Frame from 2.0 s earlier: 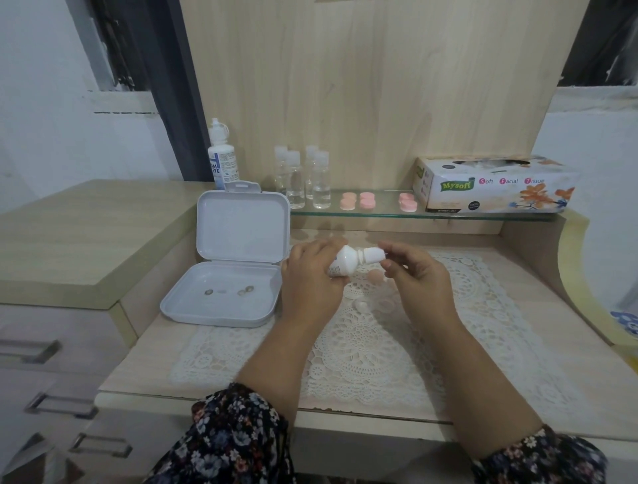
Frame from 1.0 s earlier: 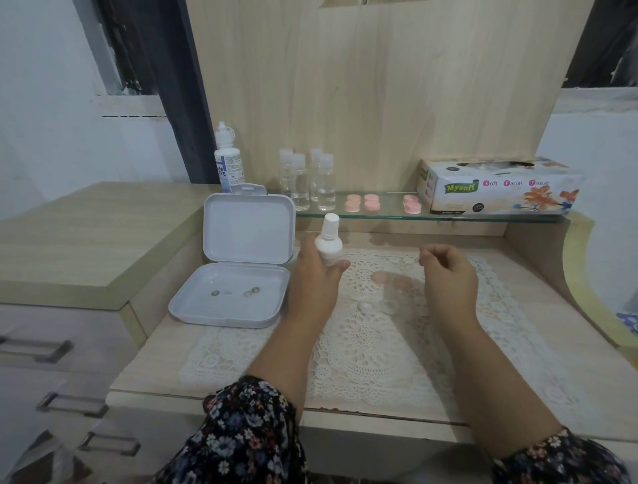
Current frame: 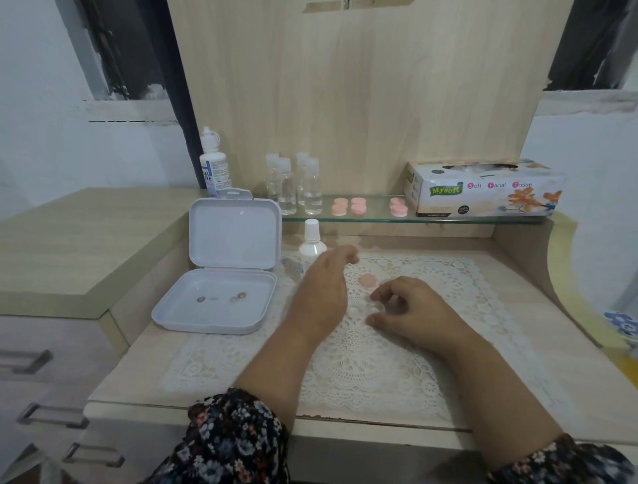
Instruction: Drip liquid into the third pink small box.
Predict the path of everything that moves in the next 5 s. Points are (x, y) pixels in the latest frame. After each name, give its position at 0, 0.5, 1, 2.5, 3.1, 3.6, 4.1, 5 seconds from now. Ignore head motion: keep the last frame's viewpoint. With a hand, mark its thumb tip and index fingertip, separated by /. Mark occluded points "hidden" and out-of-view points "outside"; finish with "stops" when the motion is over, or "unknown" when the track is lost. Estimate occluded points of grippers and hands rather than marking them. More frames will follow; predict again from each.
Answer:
pale translucent pink lid: (367, 280) (365, 280) (356, 289) (362, 302) stops
left hand: (336, 273)/(354, 251) (338, 296)/(360, 274) (349, 286)/(356, 281) (373, 302)/(369, 292) (370, 304)/(371, 279) (363, 303)/(374, 286) (371, 298)/(370, 296) (369, 304)/(377, 289)
right hand: (365, 318)/(370, 299) (367, 315)/(372, 301) (368, 315)/(373, 301) (373, 305)/(378, 298) stops

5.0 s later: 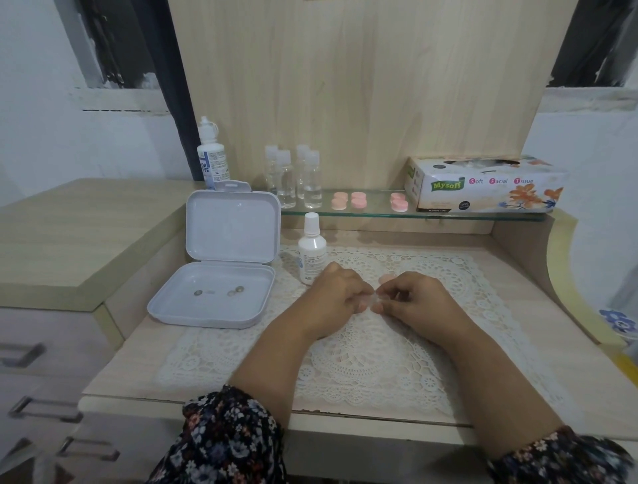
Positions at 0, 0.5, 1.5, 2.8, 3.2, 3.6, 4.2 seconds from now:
pale translucent pink lid: (386, 279) (386, 279) (389, 277) (381, 296) stops
left hand: (368, 299)/(377, 285) (371, 296)/(364, 293) (371, 292)/(360, 291) stops
right hand: (372, 304)/(375, 293) (372, 304)/(375, 292) (392, 277)/(385, 265) (381, 299)/(371, 284) (378, 298)/(372, 287) (371, 295)/(368, 264) (372, 294)/(365, 267)

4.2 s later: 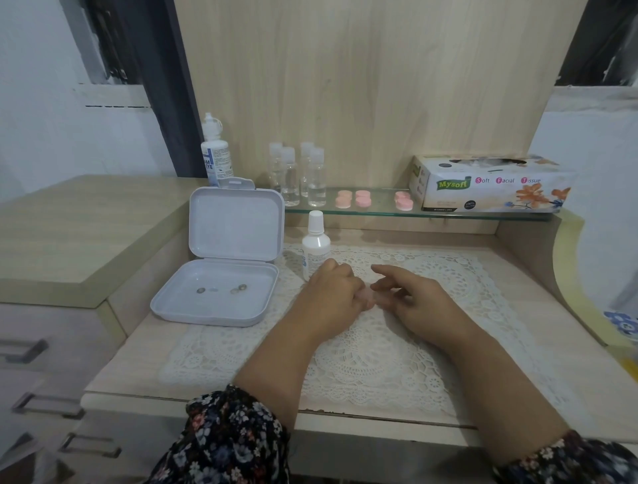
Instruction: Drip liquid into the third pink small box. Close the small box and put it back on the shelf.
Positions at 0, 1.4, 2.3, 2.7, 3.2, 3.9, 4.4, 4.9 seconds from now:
clear contact lens case base: (375, 300) (375, 301) (383, 280) (394, 234) (384, 201) stops
pale translucent pink lid: (366, 294) (367, 295) (376, 271) (389, 225) (384, 192) stops
pale translucent pink lid: (384, 296) (382, 298) (390, 281) (399, 235) (385, 200) stops
white contact lens case base: (404, 205) (404, 205) (404, 205) (404, 205) (403, 202) (402, 199) (405, 200) (398, 248)
bright pink round lid: (403, 195) (403, 195) (403, 195) (403, 195) (402, 194) (401, 192) (404, 193) (394, 239)
bright pink round lid: (405, 202) (405, 202) (405, 202) (405, 202) (403, 201) (401, 199) (408, 201) (402, 250)
left hand: (371, 289)/(365, 287) (374, 289)/(368, 286) (338, 282)/(326, 296) stops
right hand: (377, 293)/(370, 266) (378, 296)/(373, 286) (385, 286)/(384, 276) (389, 235)/(396, 229) (379, 201)/(391, 197) (404, 198)/(409, 202) (408, 201)/(410, 213) (399, 248)/(400, 250)

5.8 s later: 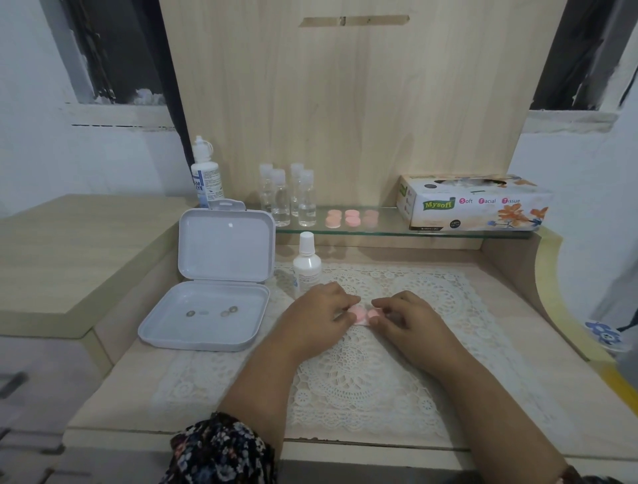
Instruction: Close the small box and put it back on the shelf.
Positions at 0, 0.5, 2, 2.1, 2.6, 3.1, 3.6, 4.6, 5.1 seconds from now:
bright pink round lid: (357, 311) (358, 315) (353, 295) (356, 298) stops
bright pink round lid: (373, 314) (373, 313) (374, 314) (374, 313) (375, 313) (377, 312) (379, 314) (389, 302) (388, 303)
left hand: (355, 309)/(361, 293) (360, 311)/(357, 305) (351, 297)/(350, 298) (350, 297)/(351, 298) (364, 318)/(356, 303) (366, 318)/(358, 313) (367, 318)/(358, 309) (367, 318)/(356, 310) (359, 313)/(354, 311)
right hand: (370, 313)/(367, 297) (374, 311)/(367, 303) (373, 310)/(367, 302) (373, 309)/(366, 301) (375, 309)/(369, 300) (368, 319)/(372, 309) (375, 320)/(372, 283) (391, 304)/(389, 276) (391, 302)/(389, 281)

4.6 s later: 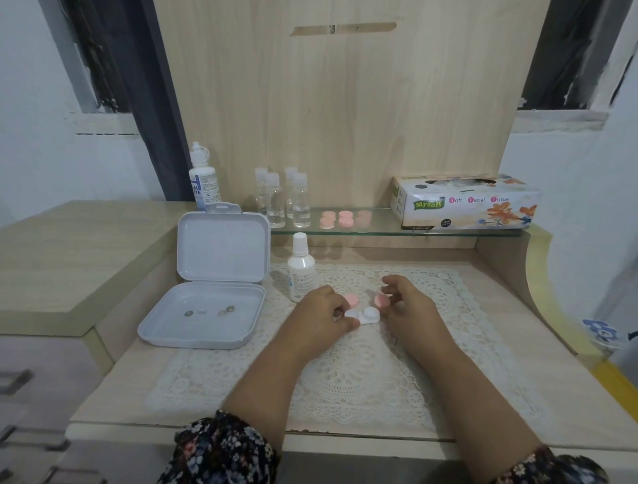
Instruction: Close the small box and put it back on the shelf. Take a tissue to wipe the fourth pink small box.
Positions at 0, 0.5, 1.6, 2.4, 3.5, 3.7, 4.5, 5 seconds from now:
white contact lens case base: (362, 316) (359, 311) (229, 286) (263, 276) (351, 325) (359, 323) stops
left hand: (359, 315)/(350, 309) (352, 311)/(347, 309) (221, 286)/(212, 283) (256, 277)/(247, 282) (346, 310)/(335, 315) (345, 291)/(345, 307) (408, 198)/(420, 184) (408, 196)/(420, 185)
right hand: (384, 302)/(381, 275) (384, 299)/(381, 280) (339, 297)/(324, 295) (382, 305)/(371, 302) (383, 308)/(383, 307) (387, 306)/(387, 301) (463, 189)/(451, 191) (468, 172)/(461, 175)

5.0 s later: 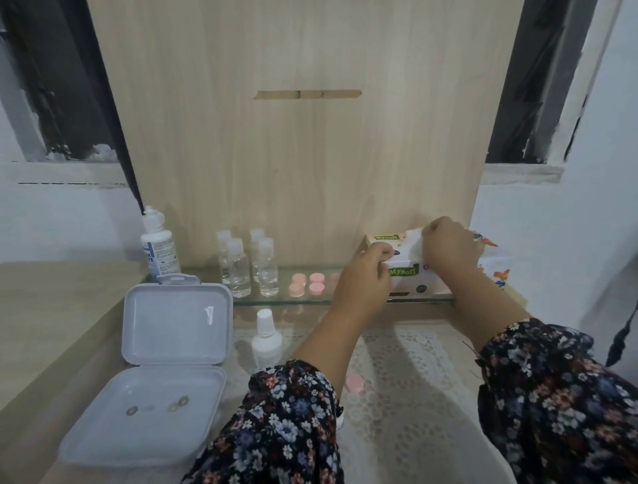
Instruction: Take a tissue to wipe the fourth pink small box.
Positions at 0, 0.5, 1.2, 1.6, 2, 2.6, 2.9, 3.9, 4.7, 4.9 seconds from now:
white contact lens case base: (341, 418) (341, 418) (330, 416) (326, 415) (320, 416) (324, 415) (328, 416) (348, 422) stops
white tissue: (414, 242) (391, 251) (312, 410) (319, 411) (286, 387) (302, 398) (318, 404) (340, 426) (347, 406) (350, 412)
left hand: (382, 263)/(393, 251) (387, 274)/(377, 252) (301, 419)/(308, 406) (315, 404)/(311, 393) (284, 387)/(284, 392) (305, 390)/(304, 399) (311, 425)/(307, 424) (319, 429)/(334, 412) (323, 426)/(332, 412) (326, 426)/(333, 417)
right hand: (440, 234)/(434, 234) (424, 238)/(420, 238) (324, 417)/(324, 397) (323, 413)/(329, 406) (326, 413)/(329, 403) (324, 413)/(330, 404) (327, 410)/(329, 402) (340, 427)/(348, 447) (337, 418)/(345, 376) (341, 417)/(347, 374)

